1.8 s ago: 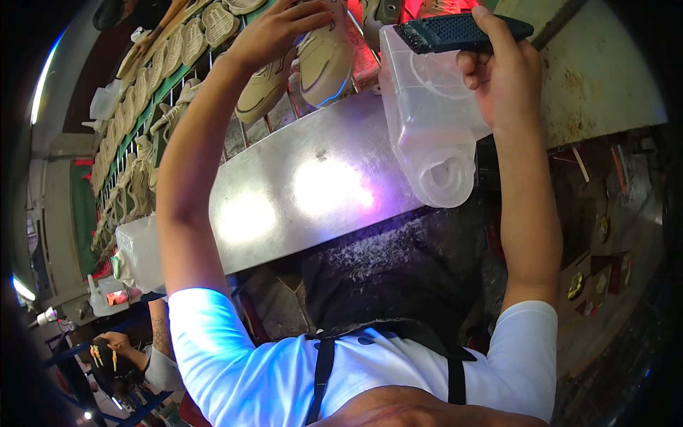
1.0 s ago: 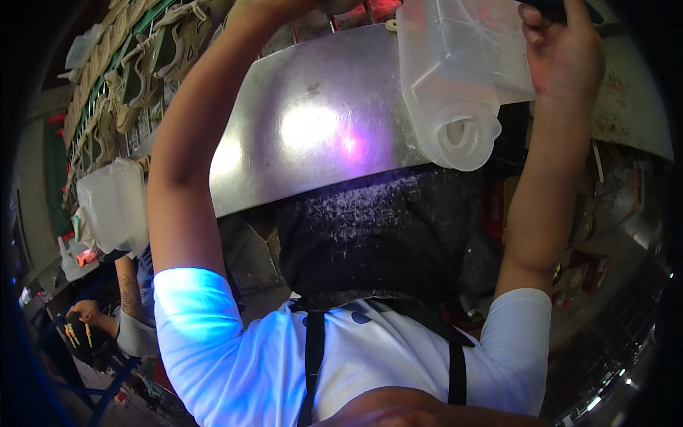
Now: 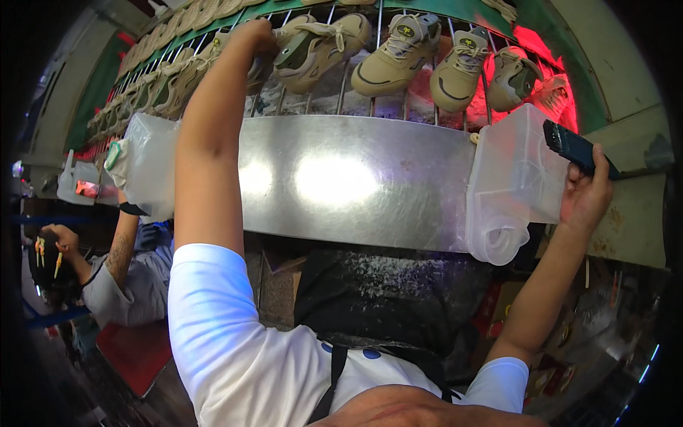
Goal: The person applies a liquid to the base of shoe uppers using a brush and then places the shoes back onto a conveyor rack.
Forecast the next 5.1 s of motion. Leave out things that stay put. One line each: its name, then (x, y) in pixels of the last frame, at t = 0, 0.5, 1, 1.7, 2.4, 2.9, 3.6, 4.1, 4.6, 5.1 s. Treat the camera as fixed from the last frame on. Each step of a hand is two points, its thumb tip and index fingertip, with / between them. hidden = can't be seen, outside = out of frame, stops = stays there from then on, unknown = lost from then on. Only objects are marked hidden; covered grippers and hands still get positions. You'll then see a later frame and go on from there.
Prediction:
dark teal glue brush: (578, 149) (577, 145) (576, 145) (514, 254) (514, 249) (518, 259) (408, 313) (419, 291) (433, 245) (445, 232)
tan laced shoe upper: (261, 62) (282, 51) (364, 112) (366, 209) (448, 203) (386, 238) (345, 251) (340, 251) stops
left hand: (272, 50)/(266, 33) (278, 31)/(272, 26) (280, 96)/(226, 53) (402, 272)/(351, 125) (331, 181)/(321, 119) (302, 175)/(338, 150) (329, 303)/(350, 249) (323, 307)/(352, 260) (331, 291)/(338, 290) (340, 293)/(348, 302)
right hand: (599, 145)/(590, 151) (597, 141)/(588, 147) (595, 145)/(586, 151) (516, 251)/(522, 245) (509, 255)/(513, 241) (536, 259)/(529, 256) (416, 332)/(413, 302) (421, 299)/(421, 276) (434, 252)/(430, 235) (435, 236)/(443, 220)

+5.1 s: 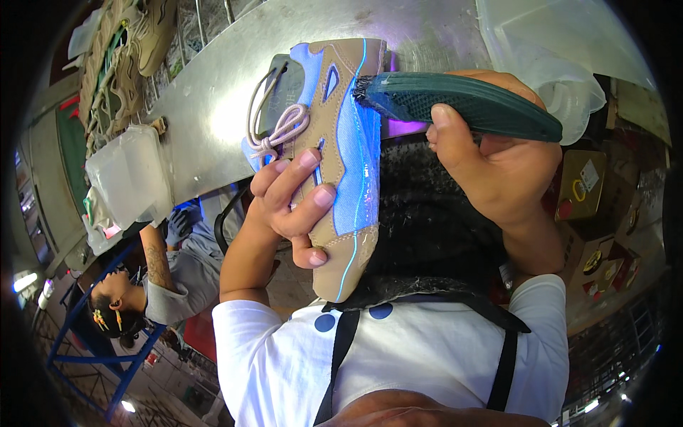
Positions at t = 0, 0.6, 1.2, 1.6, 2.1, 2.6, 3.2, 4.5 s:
dark teal glue brush: (457, 102) (464, 77) (452, 180) (455, 220) (457, 269) (457, 305) (459, 355) hidden
tan laced shoe upper: (333, 160) (335, 159) (336, 168) (337, 173) (345, 183) (354, 207) (366, 228) (448, 50)
left hand: (332, 232)/(329, 255) (331, 230)/(330, 258) (322, 240)/(327, 214) (329, 240)/(339, 241) (330, 241)/(338, 161) (348, 208)/(346, 189) (351, 168)/(341, 169) (390, 122)/outside
right hand: (440, 112)/(445, 83) (447, 84)/(455, 69) (455, 194)/(451, 175) (458, 233)/(450, 204) (455, 283)/(459, 249) (459, 318)/(466, 282) (462, 376)/(478, 336) unknown

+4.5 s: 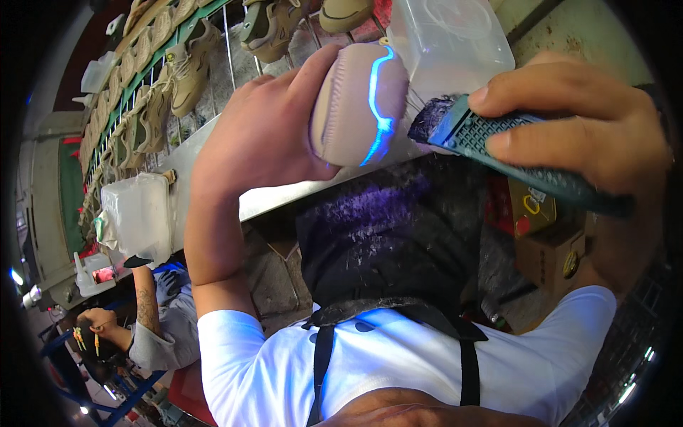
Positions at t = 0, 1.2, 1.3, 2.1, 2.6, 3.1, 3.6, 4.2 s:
dark teal glue brush: (512, 152) (399, 125) (398, 127) (363, 127) (363, 154) (370, 114) (495, 129) (486, 128)
tan laced shoe upper: (361, 105) (301, 111) (302, 113) (283, 129) (283, 129) (282, 128) (227, 150) (238, 136)
left hand: (340, 150)/(348, 50) (296, 167)/(307, 102) (297, 164)/(307, 97) (303, 138)/(279, 46) (293, 135)/(275, 52) (290, 138)/(272, 62) (268, 204)/(247, 176) (256, 187)/(208, 135)
right hand: (531, 173)/(501, 123) (423, 132)/(394, 106) (422, 135)/(393, 110) (375, 136)/(355, 116) (377, 157)/(359, 139) (380, 125)/(364, 100) (495, 128)/(496, 117) (499, 121)/(495, 119)

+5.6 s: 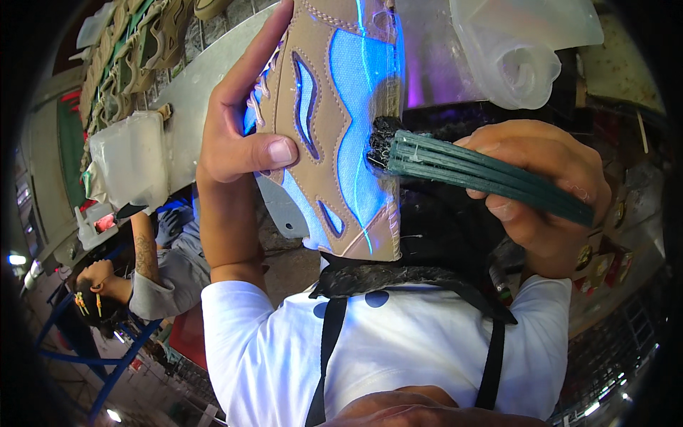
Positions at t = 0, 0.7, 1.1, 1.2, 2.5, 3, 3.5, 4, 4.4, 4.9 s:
dark teal glue brush: (480, 173) (484, 191) (495, 186) (501, 183) (556, 64) (528, 70) (526, 97) (544, 149) hidden hidden
tan laced shoe upper: (329, 128) (324, 131) (323, 131) (324, 130) (292, 82) (271, 128) (300, 144) (295, 161) outside outside
left hand: (297, 141)/(277, 12) (306, 137)/(280, 8) (289, 110)/(279, 13) (287, 100)/(281, 17) (224, 89)/(286, 75) (238, 150)/(324, 152) (288, 167)/(344, 195) (293, 173)/(357, 181) (196, 69)/(212, 7) outside
right hand: (496, 207)/(489, 149) (490, 222)/(475, 173) (501, 222)/(487, 163) (512, 223)/(490, 157) (604, 177)/(585, 102) (595, 172)/(585, 109) (590, 176)/(598, 135) (590, 183)/(578, 145) unknown

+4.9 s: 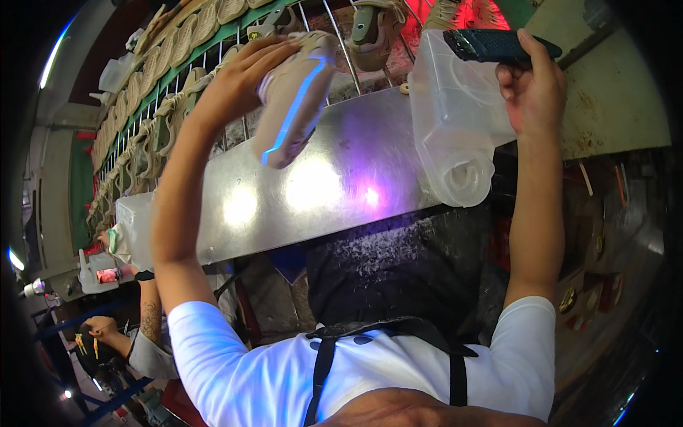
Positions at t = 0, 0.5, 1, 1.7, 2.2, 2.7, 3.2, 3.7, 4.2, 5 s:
dark teal glue brush: (499, 46) (498, 52) (496, 52) (497, 49) (517, 151) (479, 187) (480, 175) stops
tan laced shoe upper: (296, 98) (320, 62) (326, 50) (343, 41) stops
left hand: (280, 78)/(299, 44) (318, 35)/(344, 30) (330, 24)/(350, 25) (349, 134)/(347, 133) (343, 119)/(341, 125) (336, 116)/(340, 112) (330, 115)/(338, 112) (334, 124)/(341, 115) (337, 128)/(338, 124) (328, 123)/(334, 120)
right hand: (523, 34)/(518, 44) (524, 37)/(516, 52) (527, 37)/(518, 55) (521, 34)/(518, 45) (549, 157)/(531, 119) (480, 191)/(485, 154) (527, 172)/(530, 155) (527, 165)/(535, 148) (519, 170)/(520, 152) (524, 173)/(520, 158)

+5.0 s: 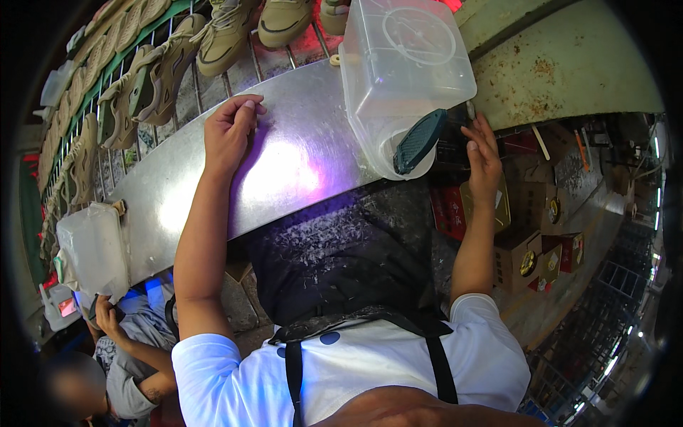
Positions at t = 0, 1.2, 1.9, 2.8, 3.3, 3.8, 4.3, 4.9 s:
dark teal glue brush: (419, 141) (419, 141) (419, 141) (419, 141) (429, 144) (428, 151) (443, 154) (319, 223)
tan laced shoe upper: (121, 105) (121, 105) (121, 105) (109, 99) (184, 154) (183, 147) (218, 212) (262, 235)
left hand: (255, 104)/(262, 101) (231, 97)/(243, 99) (171, 64)/(171, 60) (131, 72)/(84, 70) (243, 187)/(140, 97) (228, 180)/(186, 132) (254, 207)/(199, 147) (282, 267)/(249, 281)
right hand: (471, 142)/(466, 126) (496, 144)/(504, 126) (469, 182)/(475, 167) (463, 149)/(471, 115) (423, 149)/(438, 131) (422, 152)/(422, 137) (464, 144)/(453, 143) (344, 238)/(326, 212)

